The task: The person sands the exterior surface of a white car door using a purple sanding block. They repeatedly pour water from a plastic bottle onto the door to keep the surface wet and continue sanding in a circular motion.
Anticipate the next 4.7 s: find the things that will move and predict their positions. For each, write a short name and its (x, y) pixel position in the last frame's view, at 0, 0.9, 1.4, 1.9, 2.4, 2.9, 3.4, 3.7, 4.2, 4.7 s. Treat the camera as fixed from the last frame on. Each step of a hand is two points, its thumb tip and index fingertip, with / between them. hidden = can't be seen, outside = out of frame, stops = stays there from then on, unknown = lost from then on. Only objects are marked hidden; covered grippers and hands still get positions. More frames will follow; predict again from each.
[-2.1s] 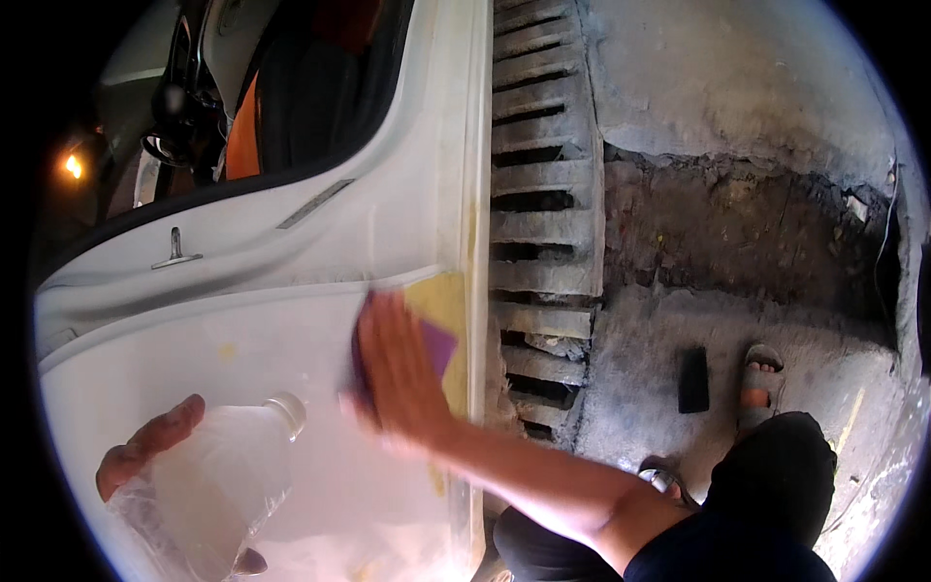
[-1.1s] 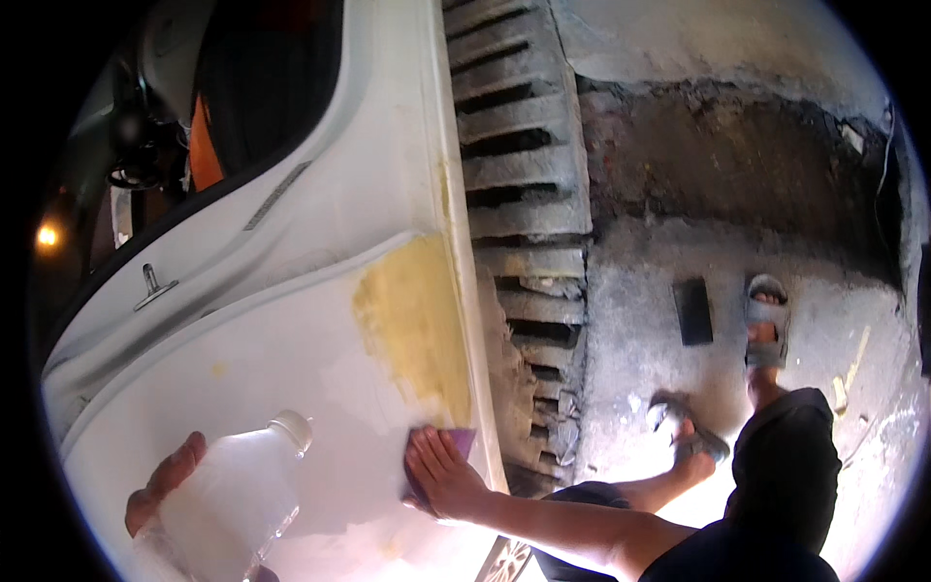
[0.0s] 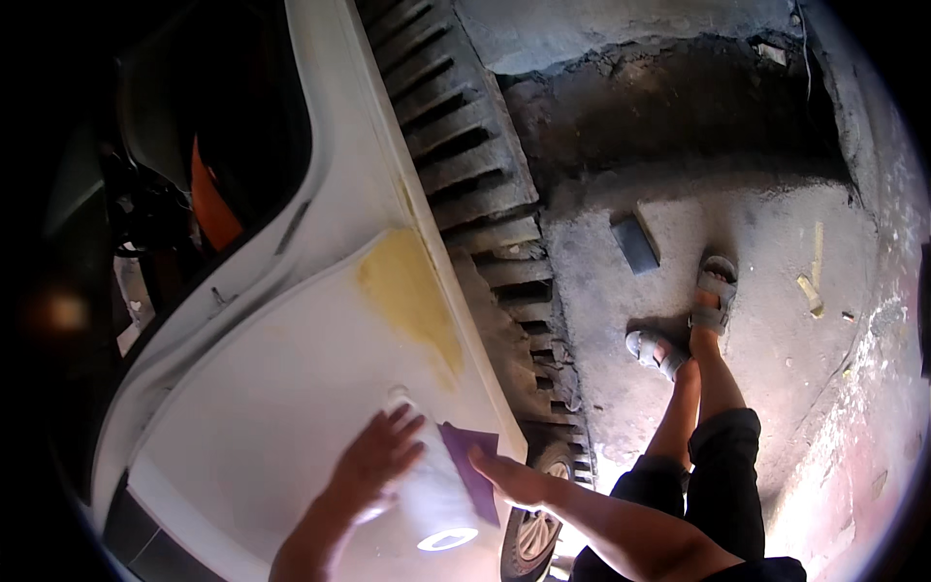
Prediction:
purple sandpaper sheet: (471, 469) (475, 427) (460, 451) (487, 433) (513, 430) (489, 330) (493, 286) (524, 341) (537, 405) (546, 428)
clear plastic bottle: (432, 480) (466, 433) (444, 451) (477, 433) (517, 441) (489, 335) (495, 306) (519, 349) (540, 418) (551, 440)
white bottle cap: (400, 399) (397, 389) (395, 384) (444, 377) (489, 395) (474, 327) (457, 247) (486, 290) (506, 365) (519, 393)
left hand: (410, 474)/(418, 441) (409, 291)/(396, 244) (347, 347)/(337, 292) (420, 267)/(406, 231) (457, 355)/(448, 314) (443, 334)/(439, 299) (433, 244)/(418, 209) (434, 221)/(413, 189) (455, 323)/(446, 289) (473, 403)/(473, 368)
right hand: (468, 450)/(454, 447) (459, 457)/(471, 386) (449, 478)/(452, 408) (478, 459)/(484, 401) (508, 457)/(516, 404) (485, 355)/(497, 299) (489, 313)/(501, 264) (517, 368)/(526, 312) (530, 430)/(537, 378) (540, 453)/(546, 402)

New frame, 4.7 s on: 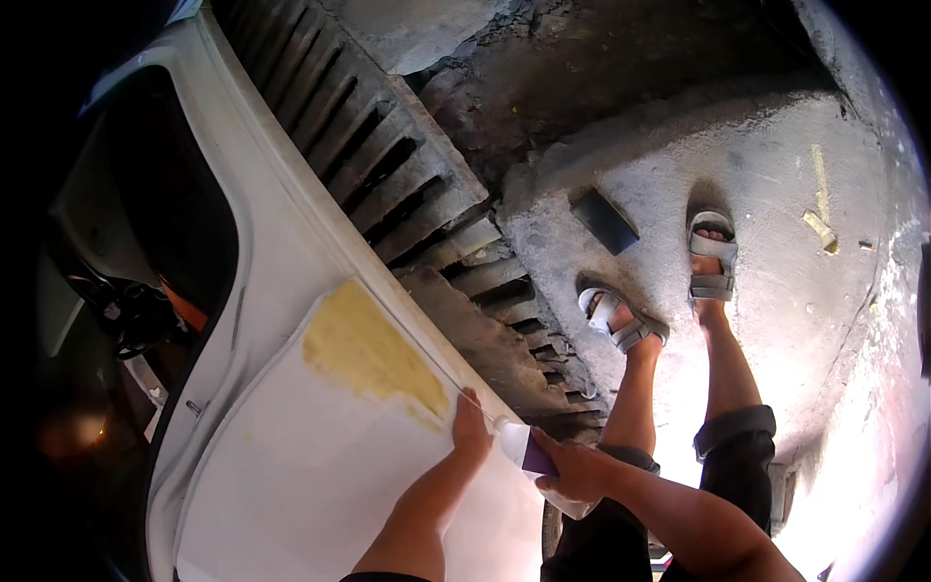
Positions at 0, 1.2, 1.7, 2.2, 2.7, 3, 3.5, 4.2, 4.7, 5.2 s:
purple sandpaper sheet: (540, 455) (540, 509) (568, 526) (580, 531) (566, 566) (567, 565) outside outside outside outside
clear plastic bottle: (547, 467) (541, 517) (573, 533) (584, 536) (560, 572) (562, 571) outside outside outside outside
white bottle cap: (503, 425) (491, 480) (530, 504) (548, 512) (516, 548) (520, 548) outside outside outside outside
left hand: (477, 422)/(468, 388) (414, 370)/(390, 330) (512, 489)/(507, 455) (532, 480)/(524, 452) (441, 419)/(410, 386) (507, 495)/(500, 468) (331, 544)/(276, 533) (346, 577)/(290, 563) outside outside/(444, 568)
right hand: (536, 485)/(536, 426) (542, 535)/(531, 480) (568, 552)/(561, 504) (580, 552)/(576, 508) outside/(557, 543) outside/(556, 544) outside outside outside outside

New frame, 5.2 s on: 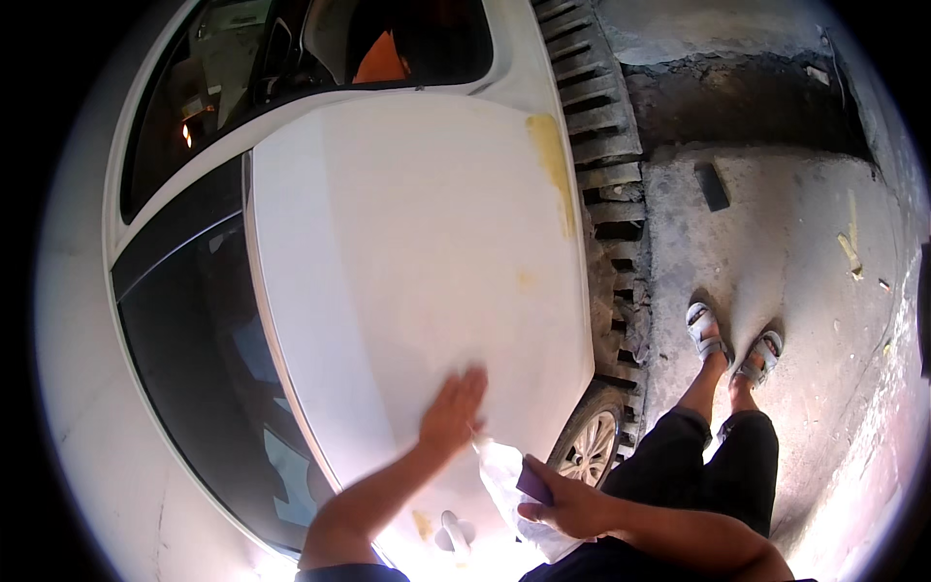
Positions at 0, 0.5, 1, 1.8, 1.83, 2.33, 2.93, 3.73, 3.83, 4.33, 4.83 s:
purple sandpaper sheet: (534, 483) (535, 507) (503, 527) (492, 487) (490, 481) (459, 372) (515, 319) (568, 336) (582, 349) (586, 322) (596, 328)
clear plastic bottle: (524, 498) (519, 514) (485, 534) (472, 508) (470, 502) (426, 376) (498, 333) (559, 341) (572, 355) (577, 324) (589, 333)
white bottle cap: (483, 444) (479, 464) (436, 490) (413, 439) (412, 433) (374, 283) (465, 253) (539, 279) (555, 296) (559, 267) (573, 282)
left hand: (480, 419)/(479, 376) (422, 355)/(388, 314) (429, 477)/(395, 454) (394, 428)/(337, 417) (391, 412)/(333, 397) (351, 151)/(298, 135) (492, 174)/(482, 136) (550, 210)/(547, 175) (561, 246)/(560, 210) (545, 162)/(539, 129) (566, 218)/(564, 189)
right hand: (521, 504)/(532, 458) (520, 530)/(529, 477) (487, 554)/(496, 499) (466, 518)/(480, 462) (466, 513)/(480, 454) (426, 402)/(456, 323) (487, 340)/(515, 296) (552, 351)/(571, 318) (567, 361)/(585, 332) (575, 335)/(590, 307) (585, 337)/(598, 316)

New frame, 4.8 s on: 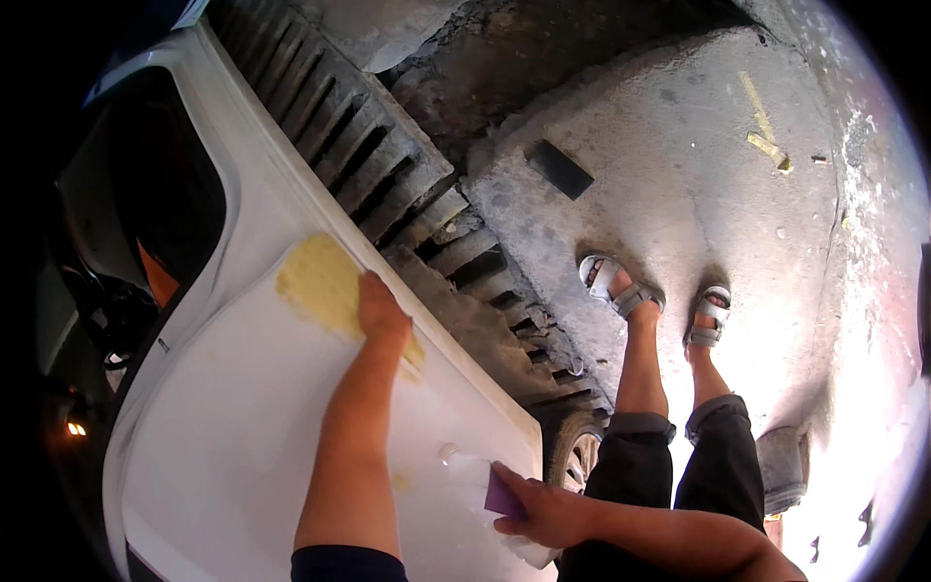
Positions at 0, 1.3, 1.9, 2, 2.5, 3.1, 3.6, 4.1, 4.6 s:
purple sandpaper sheet: (505, 493) (601, 255) (529, 308) (528, 323) (523, 367) outside outside outside outside
green and black sanding block: (560, 169) (560, 169) (560, 169) (560, 169) (582, 161) (504, 371) (614, 543) (686, 580) (719, 554)
left hand: (406, 316)/(385, 282) (477, 338)/(482, 331) (523, 320)/(533, 321) (520, 341)/(527, 334) (520, 397)/(496, 380) outside outside outside outside/(780, 581)
right hand: (498, 524)/(501, 465) (606, 240)/(597, 236) (562, 261)/(552, 247) (567, 211)/(573, 195) (577, 175)/(588, 157) (540, 357)/(490, 268) (637, 553)/(573, 532) outside/(675, 574) (716, 559)/(713, 553)

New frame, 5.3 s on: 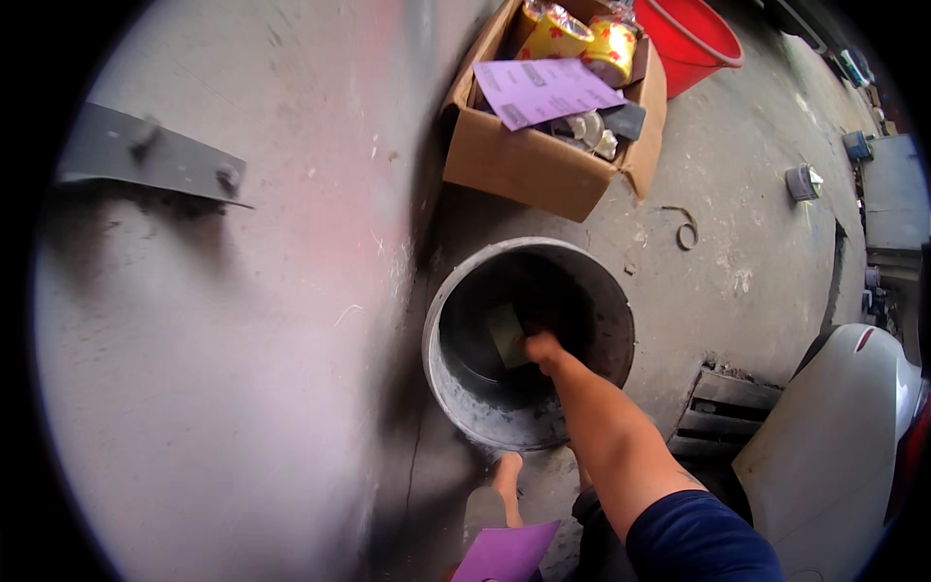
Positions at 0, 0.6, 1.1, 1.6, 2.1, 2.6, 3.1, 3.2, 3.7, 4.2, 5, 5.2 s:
purple sandpaper sheet: (505, 556) (511, 514) (521, 465) (532, 468) (526, 468) (534, 475) (549, 466) (552, 462) (629, 440) (608, 452) (655, 438) (690, 425)
clear plastic bottle: hidden hidden hidden hidden hidden hidden hidden hidden (635, 519) (593, 490) (553, 461) (557, 436)
green and black sanding block: (508, 335) (528, 354) (565, 445) (549, 465) (542, 464) (544, 476) (532, 475) (537, 470) (616, 441) (594, 452) (640, 437) (677, 426)
white bottle cap: hidden hidden hidden hidden hidden hidden hidden hidden (589, 574) (588, 501) (583, 433) (605, 416)
left hand: (488, 564)/(490, 552) (510, 531)/(513, 523) (517, 480)/(518, 448) (518, 490)/(523, 448) (512, 488)/(519, 448) (553, 506)/(540, 456) (553, 492)/(552, 471) (558, 493)/(559, 475) (555, 565)/(578, 508) (595, 542)/(492, 491) (562, 484)/(523, 447) (543, 458)/(530, 417)
right hand: (505, 340)/(509, 328) (548, 355)/(552, 333) (597, 442)/(576, 422) (583, 457)/(566, 430) (577, 456)/(563, 429) (574, 458)/(567, 410) (579, 506)/(566, 481) (574, 504)/(566, 483) (639, 434)/(614, 419) (624, 439)/(586, 429) (665, 448)/(634, 395) (710, 433)/(659, 394)

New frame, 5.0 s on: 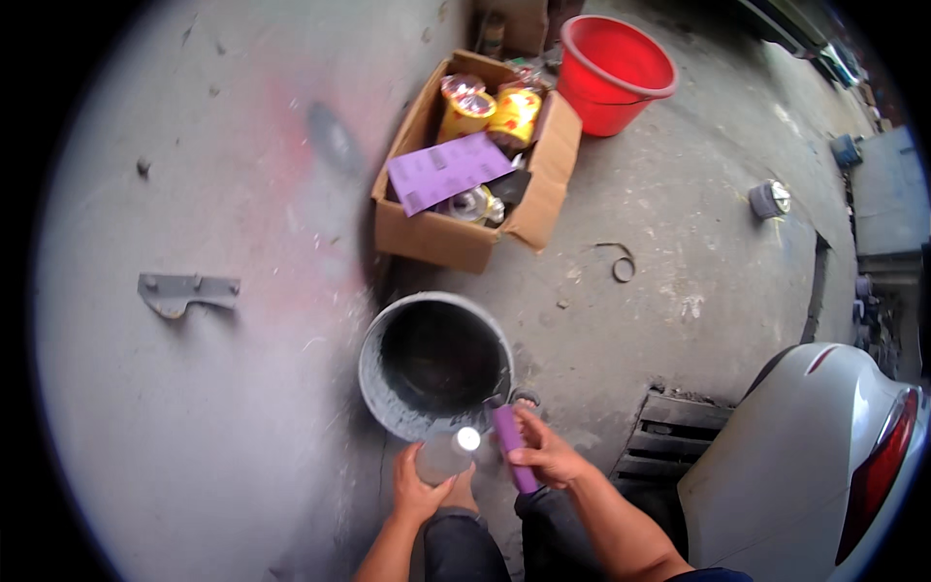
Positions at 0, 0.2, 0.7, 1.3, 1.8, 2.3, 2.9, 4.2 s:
purple sandpaper sheet: (512, 447) (528, 439) (512, 425) (461, 411) (454, 387) stops
clear plastic bottle: (442, 457) (446, 439) (451, 417) (441, 372) hidden hidden hidden hidden
green and black sanding block: (509, 447) (526, 439) (511, 427) (462, 419) (452, 394) stops
white bottle cap: (467, 439) (484, 428) (482, 412) (480, 392) (481, 370) stops
left hand: (452, 477)/(417, 443) (440, 456)/(421, 423) (445, 421)/(456, 399) (458, 390)/(437, 369) (456, 375)/(451, 376) (446, 376)/(446, 378) (446, 379)/(448, 381) (441, 375)/(440, 377)
right hand: (508, 454)/(505, 413) (532, 445)/(515, 413) (501, 428)/(508, 414) (489, 424)/(468, 393) (470, 396)/(461, 378) stops

